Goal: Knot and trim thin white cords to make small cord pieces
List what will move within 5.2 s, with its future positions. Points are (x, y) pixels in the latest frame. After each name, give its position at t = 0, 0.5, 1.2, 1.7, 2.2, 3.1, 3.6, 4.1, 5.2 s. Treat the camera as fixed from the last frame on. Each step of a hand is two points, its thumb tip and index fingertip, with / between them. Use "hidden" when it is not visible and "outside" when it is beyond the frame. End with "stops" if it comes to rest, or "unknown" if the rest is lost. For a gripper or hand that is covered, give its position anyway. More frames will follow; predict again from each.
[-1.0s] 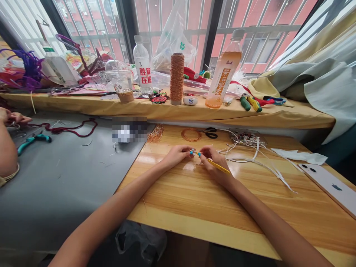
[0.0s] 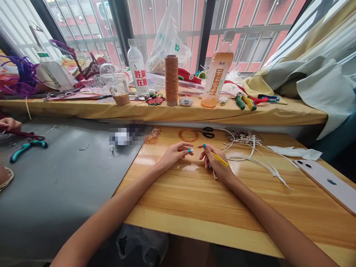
yellow tweezers: (219, 159) (214, 160) (210, 163) (236, 152) (217, 156) stops
small knotted white cord piece: (190, 148) (195, 149) (193, 154) (192, 158) (193, 160) (194, 162) stops
left hand: (192, 151)/(194, 146) (193, 151)/(195, 149) (191, 150)/(193, 152) (183, 147)/(188, 146) (191, 159)/(195, 154) (192, 162)/(195, 162) stops
right hand: (204, 147)/(198, 148) (200, 151)/(195, 150) (197, 153)/(193, 154) (219, 137)/(210, 142) (201, 154)/(200, 151) (203, 158)/(202, 155) stops

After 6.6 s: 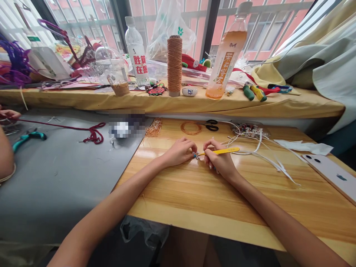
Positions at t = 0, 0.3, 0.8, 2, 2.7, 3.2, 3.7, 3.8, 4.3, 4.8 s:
yellow tweezers: (222, 151) (222, 151) (223, 151) (264, 136) (202, 159) (189, 150) hidden hidden hidden hidden
short thin white cord: hidden hidden hidden (231, 153) (216, 153) (206, 153) (203, 140) (205, 142) (211, 121) (202, 140)
bunch of long white cords: (257, 152) (257, 152) (257, 152) (257, 152) (257, 152) (274, 163) (282, 166) stops
left hand: (195, 155)/(196, 153) (195, 155)/(195, 154) (195, 155)/(196, 152) (196, 147)/(197, 141) (209, 173)/(203, 172) (188, 148)/(188, 147) (190, 150)/(190, 148) (189, 148)/(189, 147) (195, 143)/(194, 138) (186, 136)/(192, 132)
right hand: (207, 151)/(205, 150) (206, 151)/(206, 150) (207, 150)/(206, 149) (262, 128)/(260, 124) (221, 139)/(222, 129) (229, 147)/(227, 146) (213, 143)/(217, 142) (221, 142)/(220, 143) (219, 135)/(216, 135) (202, 153)/(198, 148)

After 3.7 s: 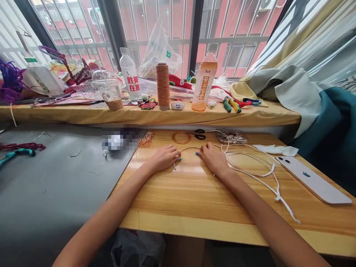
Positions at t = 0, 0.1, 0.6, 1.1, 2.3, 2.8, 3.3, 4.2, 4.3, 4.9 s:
short thin white cord: (190, 148) (192, 150) (195, 132) (189, 149) (189, 149) (189, 153) (187, 147) (178, 150) (179, 150) (188, 148)
left hand: (179, 158)/(180, 156) (179, 157)/(179, 155) (183, 152)/(183, 147) (175, 145)/(181, 142) (183, 147)/(183, 153) (189, 157)/(186, 157) (188, 153)/(186, 156) (182, 145)/(176, 148) (183, 145)/(177, 147) (183, 142)/(181, 145)
right hand: (201, 151)/(204, 150) (207, 150)/(207, 151) (203, 144)/(201, 144) (190, 160)/(186, 156) (199, 144)/(194, 147) (191, 149)/(188, 151) (189, 154)/(185, 157) (183, 163)/(182, 160) (183, 161)/(183, 163) (193, 152)/(195, 149)

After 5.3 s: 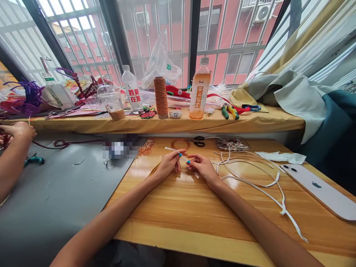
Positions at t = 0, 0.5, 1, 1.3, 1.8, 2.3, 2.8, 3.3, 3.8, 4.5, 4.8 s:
short thin white cord: (184, 156) (186, 161) (187, 163) (189, 163) (188, 164) (185, 162) (186, 163) (186, 165) (184, 165) (186, 165) (184, 162)
left hand: (182, 155)/(186, 151) (184, 161)/(190, 158) (182, 160)/(185, 160) (184, 160)/(185, 159) (183, 159)/(182, 160) (181, 160)/(182, 160) (182, 163)/(185, 162) (183, 166)/(189, 164) (180, 165)/(187, 164) (183, 167)/(187, 163) (180, 165)/(186, 162)
right hand: (188, 162)/(188, 158) (188, 162)/(190, 159) (189, 162)/(190, 158) (187, 162)/(188, 158) (186, 161)/(185, 160) (186, 163)/(183, 166) (188, 162)/(187, 168) (188, 161)/(189, 165) (188, 166)/(186, 167) (189, 166)/(189, 167) (186, 163)/(185, 167)

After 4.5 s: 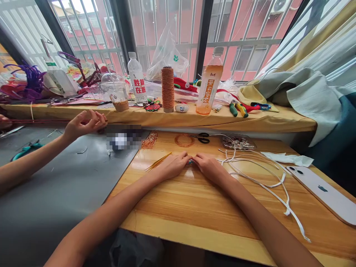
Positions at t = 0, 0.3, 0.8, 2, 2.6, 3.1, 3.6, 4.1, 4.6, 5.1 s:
short thin white cord: (190, 161) (189, 158) (190, 155) (189, 157) (190, 170) (191, 167) (192, 167) (192, 169) (191, 164) (189, 164)
left hand: (188, 163)/(192, 159) (184, 161)/(190, 158) (185, 156)/(188, 151) (189, 154)/(189, 161) (188, 156)/(185, 163) (188, 157)/(183, 164) (189, 158)/(184, 165) (189, 158)/(186, 165) (188, 154)/(189, 159) (188, 153)/(186, 159)
right hand: (193, 162)/(193, 163) (191, 159)/(189, 162) (193, 156)/(193, 160) (190, 158)/(189, 163) (188, 163)/(183, 165) (188, 160)/(186, 164) stops

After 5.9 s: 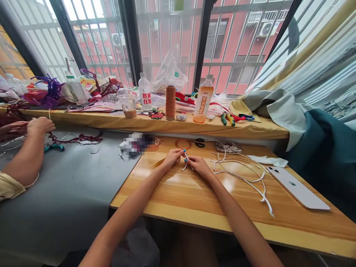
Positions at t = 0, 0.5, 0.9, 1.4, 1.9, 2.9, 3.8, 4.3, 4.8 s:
short thin white cord: (185, 161) (188, 161) (188, 160) (188, 160) (188, 160) (190, 161) (191, 161) (198, 154) (199, 154)
left hand: (186, 150)/(185, 156) (176, 151)/(175, 148) (137, 154)/(135, 141) (135, 150)/(128, 143) (140, 148)/(133, 139) (189, 160)/(193, 160) (190, 161)/(190, 162) (181, 144)/(182, 143) (188, 143)/(187, 143)
right hand: (185, 160)/(184, 163) (187, 160)/(185, 163) (187, 160)/(185, 163) (187, 159)/(185, 163) (187, 159)/(185, 163) (191, 153)/(188, 154) (190, 156)/(188, 156) (197, 150)/(194, 149) (197, 150)/(195, 151)

